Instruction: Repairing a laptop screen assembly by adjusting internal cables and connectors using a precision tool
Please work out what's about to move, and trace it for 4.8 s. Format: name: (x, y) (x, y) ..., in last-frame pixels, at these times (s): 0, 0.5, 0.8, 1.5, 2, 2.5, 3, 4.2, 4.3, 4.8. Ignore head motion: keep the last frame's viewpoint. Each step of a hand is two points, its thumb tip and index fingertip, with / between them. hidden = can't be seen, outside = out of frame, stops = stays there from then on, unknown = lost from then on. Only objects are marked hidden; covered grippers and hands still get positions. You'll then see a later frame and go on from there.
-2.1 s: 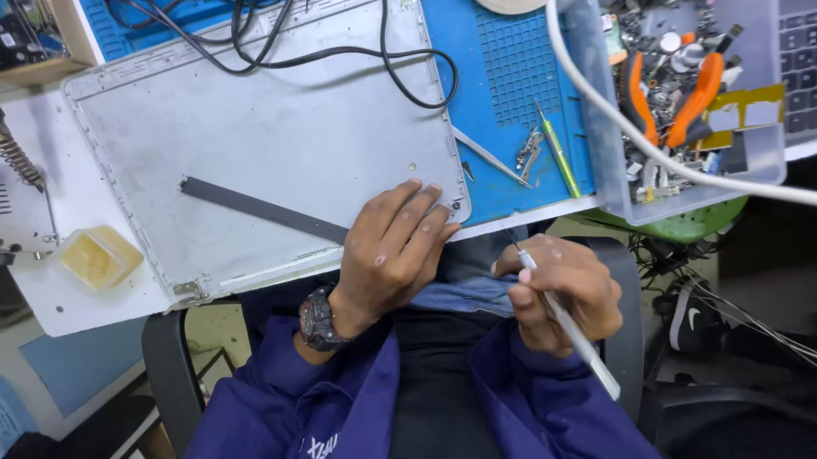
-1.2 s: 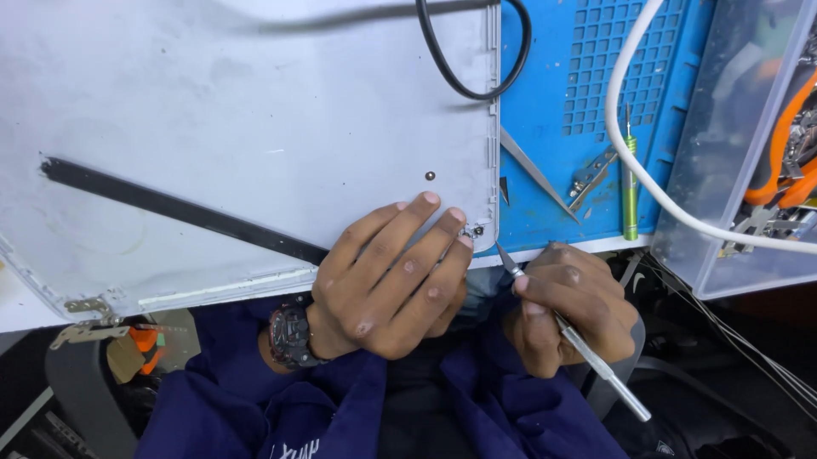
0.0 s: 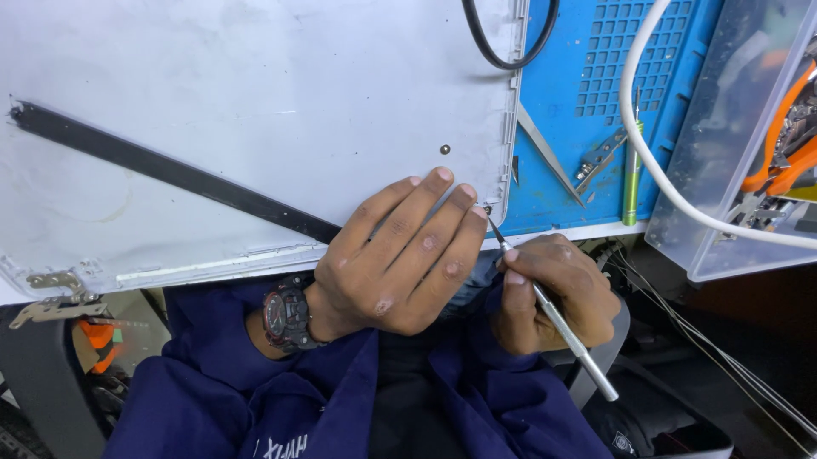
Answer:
silver precision craft knife: (553, 312) (554, 316) (552, 315) (533, 311) (581, 299) (619, 271) (615, 262) (606, 277) (602, 293) (599, 291)
left hand: (482, 224)/(483, 214) (481, 222)/(481, 212) (478, 225)/(479, 214) (478, 227)/(476, 216) (478, 226)/(474, 219) (462, 219)/(459, 231) (466, 220)/(463, 215) (472, 255)/(465, 221) (477, 264)/(464, 227) (487, 264)/(473, 234)
right hand: (522, 268)/(513, 257) (524, 272)/(518, 259) (525, 268)/(519, 255) (509, 269)/(504, 252) (538, 260)/(548, 254) (549, 255)/(539, 238) (542, 243)/(537, 231) (529, 239)/(526, 228) (530, 262)/(528, 243) (535, 264)/(527, 242)

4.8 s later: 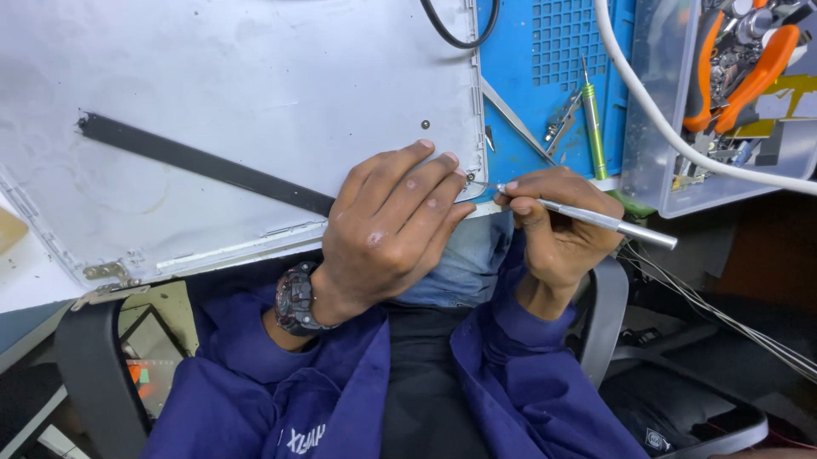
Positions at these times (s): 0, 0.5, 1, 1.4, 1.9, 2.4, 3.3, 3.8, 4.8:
silver precision craft knife: (577, 213) (582, 199) (559, 235) (552, 241) (553, 230) (547, 231) (520, 251) (501, 261) (513, 258)
left hand: (474, 196)/(460, 176) (469, 201)/(456, 178) (466, 207)/(447, 188) (472, 215)/(448, 181) (465, 209)/(446, 182) (466, 209)/(448, 183) (463, 199)/(454, 179) (457, 204)/(451, 182) (434, 199)/(443, 171)
right hand: (518, 196)/(511, 186) (517, 176)/(516, 178) (505, 214)/(516, 201) (507, 213)/(518, 205) (509, 202)/(512, 199) (508, 209)/(513, 200) (487, 212)/(500, 216) (482, 220)/(491, 231) (488, 226)/(503, 217)

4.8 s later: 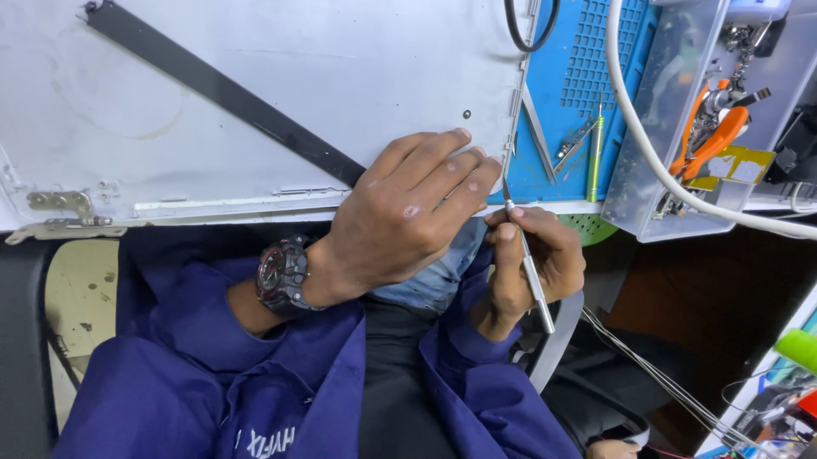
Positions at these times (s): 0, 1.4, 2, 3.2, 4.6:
silver precision craft knife: (527, 258) (493, 235) (517, 254) (500, 256) (501, 254)
left hand: (487, 185)/(494, 162) (481, 147)/(491, 131) (486, 160)/(498, 128) (491, 161)/(510, 127) (500, 182)/(516, 134)
right hand: (509, 224)/(521, 218) (475, 170)/(475, 189) (502, 224)/(492, 209) (491, 220)/(496, 213) (494, 209)/(487, 208)

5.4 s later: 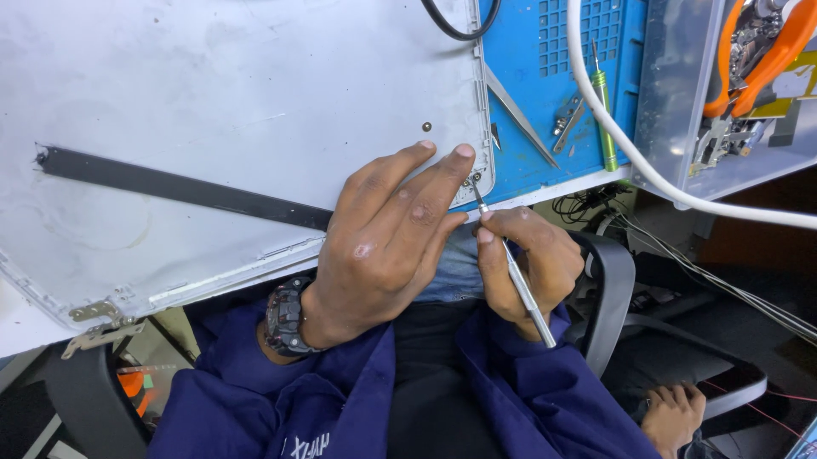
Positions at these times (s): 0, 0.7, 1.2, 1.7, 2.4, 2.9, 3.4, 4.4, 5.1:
silver precision craft knife: (513, 265) (523, 265) (478, 272) (488, 278) (513, 267) (500, 273) (488, 279) (495, 274) (500, 277)
left hand: (472, 198)/(460, 159) (471, 196)/(461, 156) (471, 202)/(461, 157) (471, 210)/(461, 159) (466, 203)/(455, 156) (457, 202)/(455, 156) (464, 210)/(451, 162) (457, 207)/(455, 161) (465, 207)/(459, 161)
right hand: (485, 228)/(486, 222) (490, 227)/(490, 220) (477, 221)/(467, 231) (473, 233)/(474, 238) (485, 229)/(491, 225) (475, 229)/(479, 227) (466, 223)/(465, 243) (477, 232)/(483, 224) (479, 228)/(476, 225)

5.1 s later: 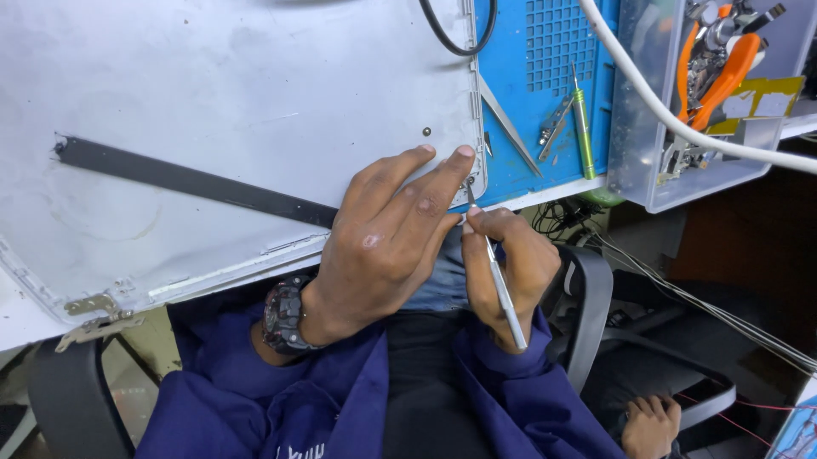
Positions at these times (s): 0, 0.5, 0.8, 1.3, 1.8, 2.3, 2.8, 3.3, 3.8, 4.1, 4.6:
silver precision craft knife: (495, 270) (495, 267) (497, 263) (491, 267) (501, 264) (501, 264) (512, 254) (506, 265) (503, 263) (482, 265) (531, 247)
left hand: (465, 202)/(463, 156) (461, 192)/(465, 149) (471, 192)/(467, 150) (470, 195)/(466, 158) (466, 193)/(464, 154) (468, 197)/(465, 155) (471, 198)/(469, 152) (467, 197)/(466, 157) (466, 198)/(464, 154) (468, 197)/(464, 154) (459, 185)/(463, 150)
right hand: (475, 225)/(473, 222) (471, 217)/(472, 228) (477, 224)/(478, 225) (473, 234)/(484, 225) (477, 225)/(481, 222) (478, 230)/(483, 221) (485, 221)/(487, 219) (480, 233)/(490, 220) (478, 226)/(484, 218) (471, 217)/(468, 223) (506, 222)/(533, 207)

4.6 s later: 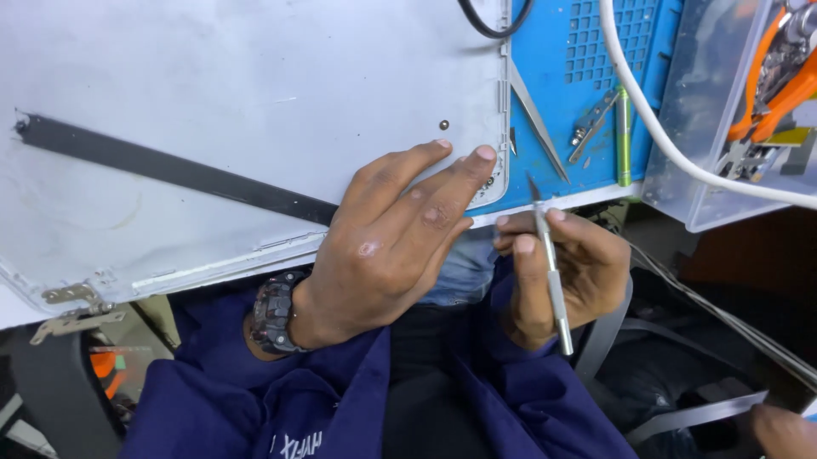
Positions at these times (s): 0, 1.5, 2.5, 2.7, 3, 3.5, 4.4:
silver precision craft knife: (551, 268) (595, 241) (605, 279) (601, 323) (587, 375) (579, 391) (573, 361)
left hand: (476, 195)/(485, 159) (472, 189)/(479, 149) (505, 245)/(508, 232) (543, 351)/(532, 278) (541, 384)/(538, 319) (544, 369)/(536, 346) (509, 342)/(514, 331)
right hand: (526, 237)/(558, 223) (542, 209)/(529, 196) (565, 257)/(597, 256) (577, 315)/(578, 293) (563, 378)/(586, 362) (542, 364)/(559, 366) (548, 341)/(564, 345)

